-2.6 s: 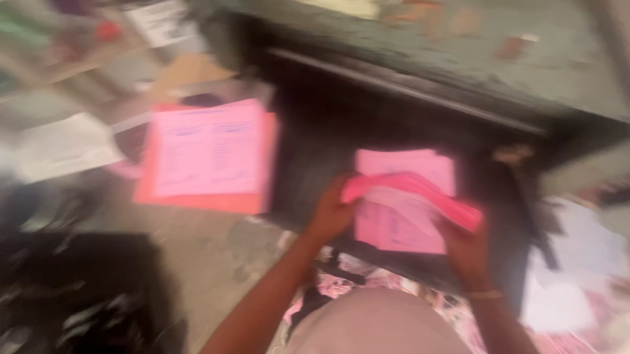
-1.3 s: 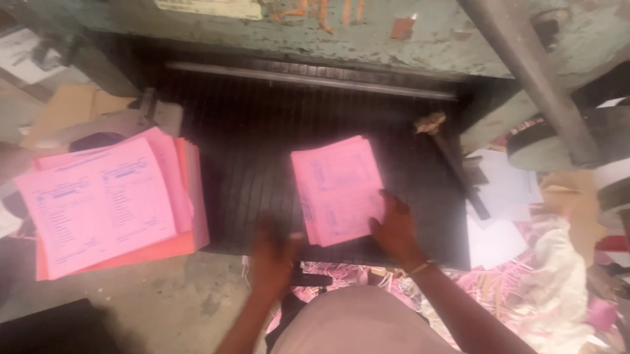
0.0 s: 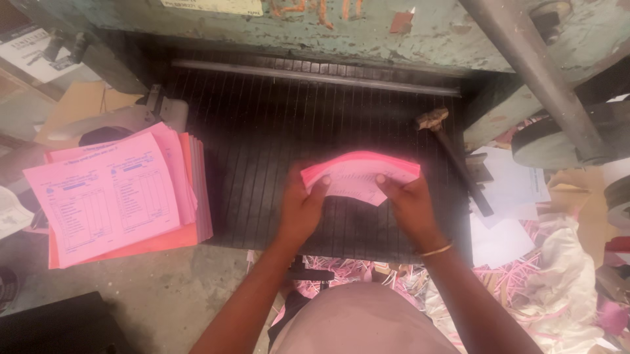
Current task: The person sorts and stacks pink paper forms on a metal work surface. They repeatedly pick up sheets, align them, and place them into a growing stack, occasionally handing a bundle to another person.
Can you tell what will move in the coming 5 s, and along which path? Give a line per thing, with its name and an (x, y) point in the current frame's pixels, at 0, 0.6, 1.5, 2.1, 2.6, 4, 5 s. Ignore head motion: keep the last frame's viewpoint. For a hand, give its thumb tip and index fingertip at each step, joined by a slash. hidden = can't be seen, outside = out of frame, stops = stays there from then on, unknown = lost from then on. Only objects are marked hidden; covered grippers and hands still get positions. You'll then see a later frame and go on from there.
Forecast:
stack of pink paper forms: (358, 177) (337, 169) (340, 176) (340, 173) (326, 171) (324, 199) (331, 211)
left hand: (326, 181)/(313, 166) (304, 208)/(294, 193) (362, 209)/(359, 187) (359, 208)/(356, 186) (275, 161)/(288, 167) (339, 216)/(338, 214) (327, 274)/(327, 261)
right hand: (377, 182)/(374, 167) (369, 205)/(367, 198) (359, 195)/(367, 203) (359, 188)/(368, 199) (340, 219)/(345, 214) (357, 241)/(365, 246) (369, 131)/(372, 135)

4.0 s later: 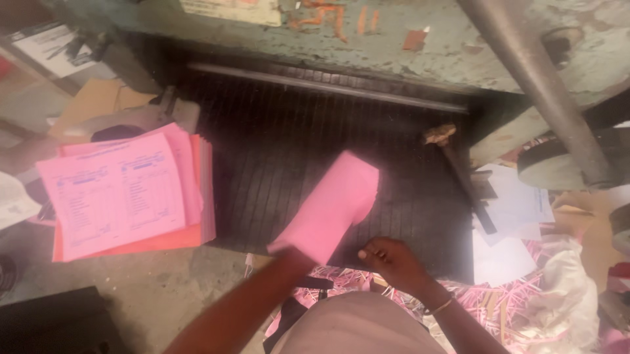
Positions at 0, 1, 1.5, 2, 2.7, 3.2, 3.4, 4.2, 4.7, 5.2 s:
stack of pink paper forms: (330, 206) (336, 219) (324, 206) (322, 214) (337, 165) (335, 184) (333, 186) (345, 192) (335, 198) (330, 197)
left hand: (344, 225)/(343, 222) (329, 282)/(330, 269) (360, 224)/(353, 217) (286, 245)/(264, 238) (298, 224)/(294, 215) (298, 205)/(286, 187) (299, 199)/(290, 185) (103, 248)/(76, 255) (117, 207)/(71, 204) (109, 210)/(97, 214)
right hand: (361, 251)/(368, 256) (377, 140)/(379, 144) (383, 195)/(369, 200) (363, 207)/(360, 197) (377, 202)/(377, 187) (371, 197)/(377, 175) (367, 194)/(374, 176) (376, 204)/(373, 195) (368, 213)/(365, 202) (363, 212)/(359, 200)

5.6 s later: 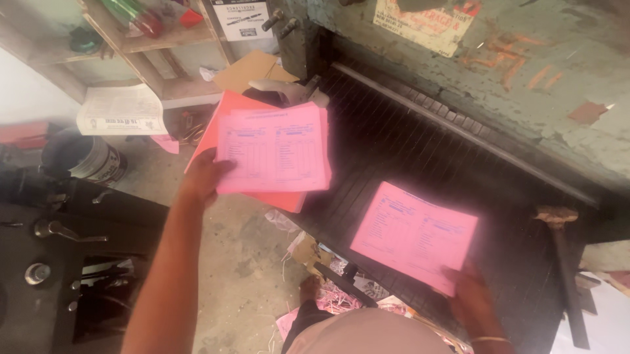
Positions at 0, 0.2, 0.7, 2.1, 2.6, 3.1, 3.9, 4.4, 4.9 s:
stack of pink paper forms: (415, 237) (494, 248) (420, 262) (437, 255) (450, 246) (444, 243) (470, 261) stops
loose bundle of pink paper forms: (273, 148) (304, 182) hidden hidden hidden hidden hidden hidden hidden
left hand: (233, 164)/(236, 153) (256, 209)/(258, 189) (367, 242)/(379, 243) (391, 257)/(391, 215) (406, 256)/(399, 207) (410, 233)/(411, 202) (432, 259)/(424, 221) (428, 262)/(442, 212) (413, 259)/(430, 210)
right hand: (453, 277)/(450, 262) (522, 311)/(522, 291) (467, 295)/(466, 278) (460, 304)/(488, 274) (463, 288)/(485, 281) (468, 286)/(491, 261) (480, 294)/(509, 278) (494, 310)/(542, 279) (498, 308)/(548, 268)

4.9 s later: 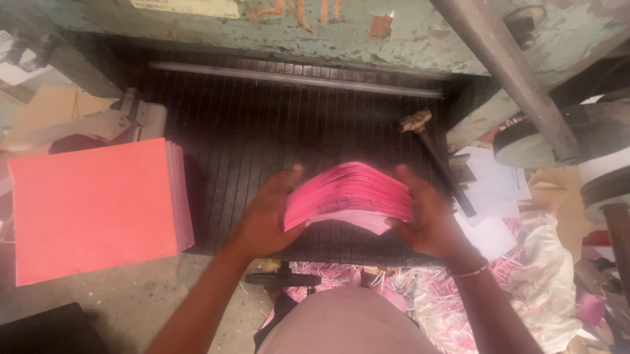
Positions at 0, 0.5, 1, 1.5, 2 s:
stack of pink paper forms: (348, 197) (348, 202) (348, 200) (337, 207) (333, 197)
left hand: (301, 223)/(292, 172) (309, 217)/(296, 187) (304, 213)/(293, 187) (301, 211)/(300, 210) (294, 215)/(292, 205)
right hand: (385, 222)/(401, 170) (372, 219)/(385, 191) (371, 236)/(369, 228) (374, 224)/(372, 216) (361, 221)/(367, 205)

